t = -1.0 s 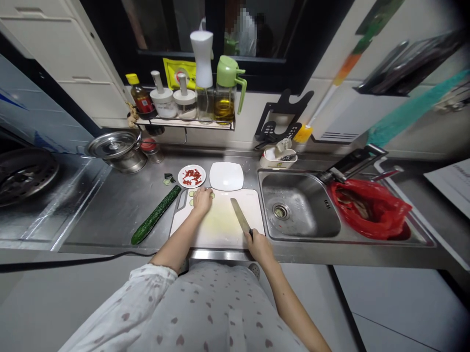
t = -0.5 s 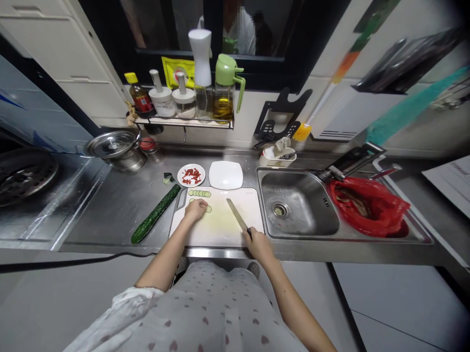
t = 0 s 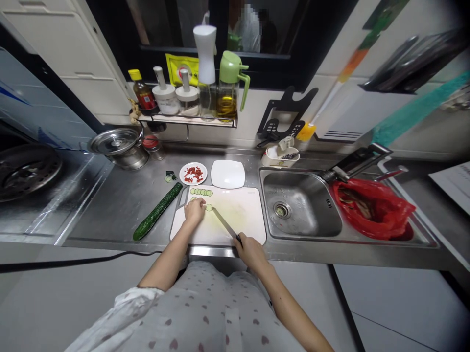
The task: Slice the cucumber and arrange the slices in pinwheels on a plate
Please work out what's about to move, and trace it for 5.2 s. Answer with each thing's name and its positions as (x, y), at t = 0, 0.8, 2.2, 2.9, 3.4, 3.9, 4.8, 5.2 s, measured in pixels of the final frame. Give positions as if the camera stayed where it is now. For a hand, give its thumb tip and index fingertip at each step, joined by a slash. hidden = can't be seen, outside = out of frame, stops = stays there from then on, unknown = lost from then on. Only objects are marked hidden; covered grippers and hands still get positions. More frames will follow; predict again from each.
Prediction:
kitchen knife with black handle: (228, 228) (227, 226) (223, 220) (225, 216) (233, 217) (240, 220) stops
round cucumber slice: (209, 207) (209, 207) (209, 207) (209, 207) (209, 207) (211, 207) (194, 201) (195, 201)
left hand: (204, 206)/(205, 203) (204, 204)/(205, 204) (204, 204)/(204, 204) (204, 204)/(204, 204) (204, 204)/(205, 204) (208, 206)/(207, 206) (191, 201)/(191, 202) (192, 200)/(192, 199)
right hand: (236, 239)/(239, 242) (236, 239)/(238, 241) (232, 232)/(234, 232) (241, 223)/(238, 224) (241, 229)/(244, 232) (246, 232)/(248, 236) stops

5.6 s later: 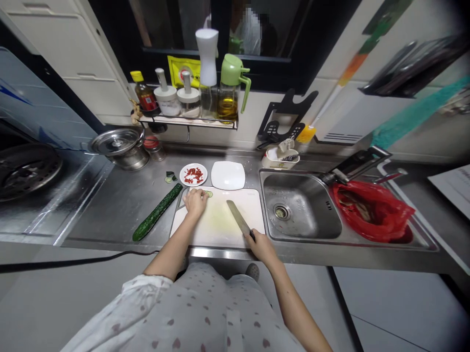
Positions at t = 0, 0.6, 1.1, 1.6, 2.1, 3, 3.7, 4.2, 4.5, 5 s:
kitchen knife with black handle: (241, 221) (241, 221) (241, 221) (234, 228) (231, 227) (229, 224) (226, 220) (227, 217) (233, 223) (242, 223)
round cucumber slice: (210, 194) (210, 194) (213, 204) (213, 209) stops
left hand: (207, 194)/(205, 195) (208, 193)/(209, 193) (208, 202)/(210, 199) (209, 206)/(209, 202) (210, 205)/(209, 203) (210, 205)/(209, 203) (209, 205)/(209, 203) (209, 205)/(209, 203) (209, 205)/(209, 203) (212, 206)/(212, 208)
right hand: (246, 234)/(249, 238) (247, 234)/(250, 238) (247, 234)/(250, 238) (241, 239)/(244, 243) (240, 240)/(242, 242) (238, 238)/(239, 238) (239, 233)/(239, 233) (246, 227)/(242, 227) (241, 234)/(244, 235) (246, 237)/(248, 241)

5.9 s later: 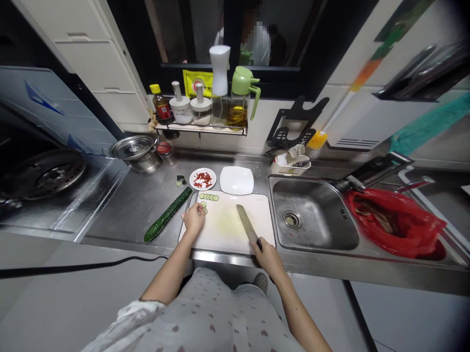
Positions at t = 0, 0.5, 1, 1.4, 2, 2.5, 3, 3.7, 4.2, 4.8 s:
kitchen knife with black handle: (248, 228) (249, 228) (249, 228) (249, 227) (249, 227) (243, 233) (240, 234) (238, 232) (237, 230) (236, 229)
round cucumber slice: (216, 198) (216, 198) (216, 198) (216, 197) (222, 208) (223, 214) stops
left hand: (201, 210)/(203, 208) (199, 210)/(200, 208) (214, 200)/(214, 196) (214, 199)/(215, 196) (218, 207)/(219, 204) (219, 210)/(220, 208) stops
right hand: (253, 241)/(255, 246) (253, 241)/(255, 246) (253, 241)/(255, 245) (253, 241)/(255, 246) (253, 241)/(256, 246) (250, 246)/(252, 250) (248, 250)/(251, 253) (249, 248)/(250, 248) (247, 245)/(248, 246) (246, 243)/(247, 243)

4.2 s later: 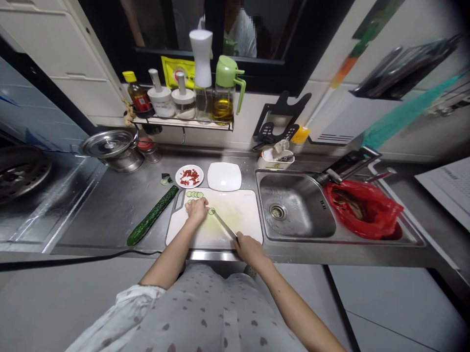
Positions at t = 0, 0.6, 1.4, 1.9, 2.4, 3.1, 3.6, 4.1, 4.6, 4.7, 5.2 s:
kitchen knife with black handle: (225, 226) (225, 225) (226, 220) (230, 221) (243, 222) stops
round cucumber slice: (211, 210) (211, 210) (211, 210) (211, 210) (213, 210) (195, 213) (190, 212) hidden hidden hidden hidden
round cucumber slice: (200, 195) (200, 195) (200, 195) (200, 195) (200, 195) (200, 195) (200, 195) (200, 195) (200, 195) (201, 196) (209, 212)
left hand: (207, 207)/(207, 205) (206, 207)/(207, 205) (207, 208)/(207, 205) (207, 207)/(207, 205) (210, 209)/(210, 209) (192, 213)/(193, 211) (185, 213)/(186, 212) (198, 199)/(197, 193) (198, 197)/(199, 193) (198, 196)/(199, 194) (210, 209)/(213, 211)
right hand: (236, 240)/(237, 241) (235, 239)/(236, 239) (238, 233)/(239, 231) (240, 231)/(243, 230) (248, 235)/(251, 239) stops

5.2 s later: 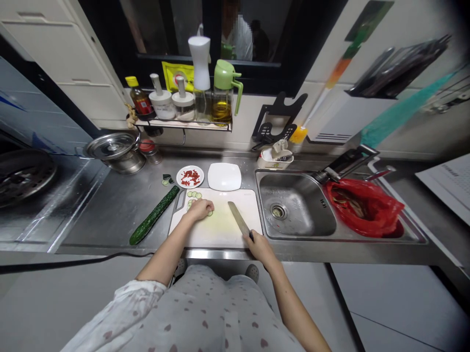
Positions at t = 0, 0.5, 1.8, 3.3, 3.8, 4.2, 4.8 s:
kitchen knife with black handle: (241, 221) (239, 223) (227, 231) (225, 227) (227, 222) (238, 220) (241, 224)
right hand: (245, 235)/(248, 238) (244, 236)/(247, 240) (235, 245)/(238, 247) (234, 240)/(235, 240) (237, 234)/(238, 232) (244, 234)/(247, 237) (246, 237)/(250, 241)

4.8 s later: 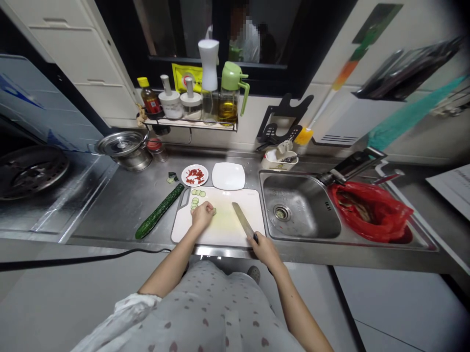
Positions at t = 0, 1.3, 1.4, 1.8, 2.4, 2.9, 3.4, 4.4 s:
kitchen knife with black handle: (245, 223) (245, 223) (245, 223) (246, 223) (239, 226) (232, 230) (229, 228) (227, 225)
round cucumber slice: (202, 194) (204, 194) (204, 195) (213, 209) stops
left hand: (213, 210)/(212, 210) (200, 196)/(202, 193) (201, 196)/(203, 193) (212, 206)/(216, 208) (212, 208)/(213, 206) stops
right hand: (249, 236)/(253, 241) (250, 236)/(252, 240) (250, 236)/(253, 241) (250, 236)/(252, 241) (246, 240)/(249, 243) (238, 242)/(242, 245) (237, 243)/(240, 244) (235, 240)/(236, 240)

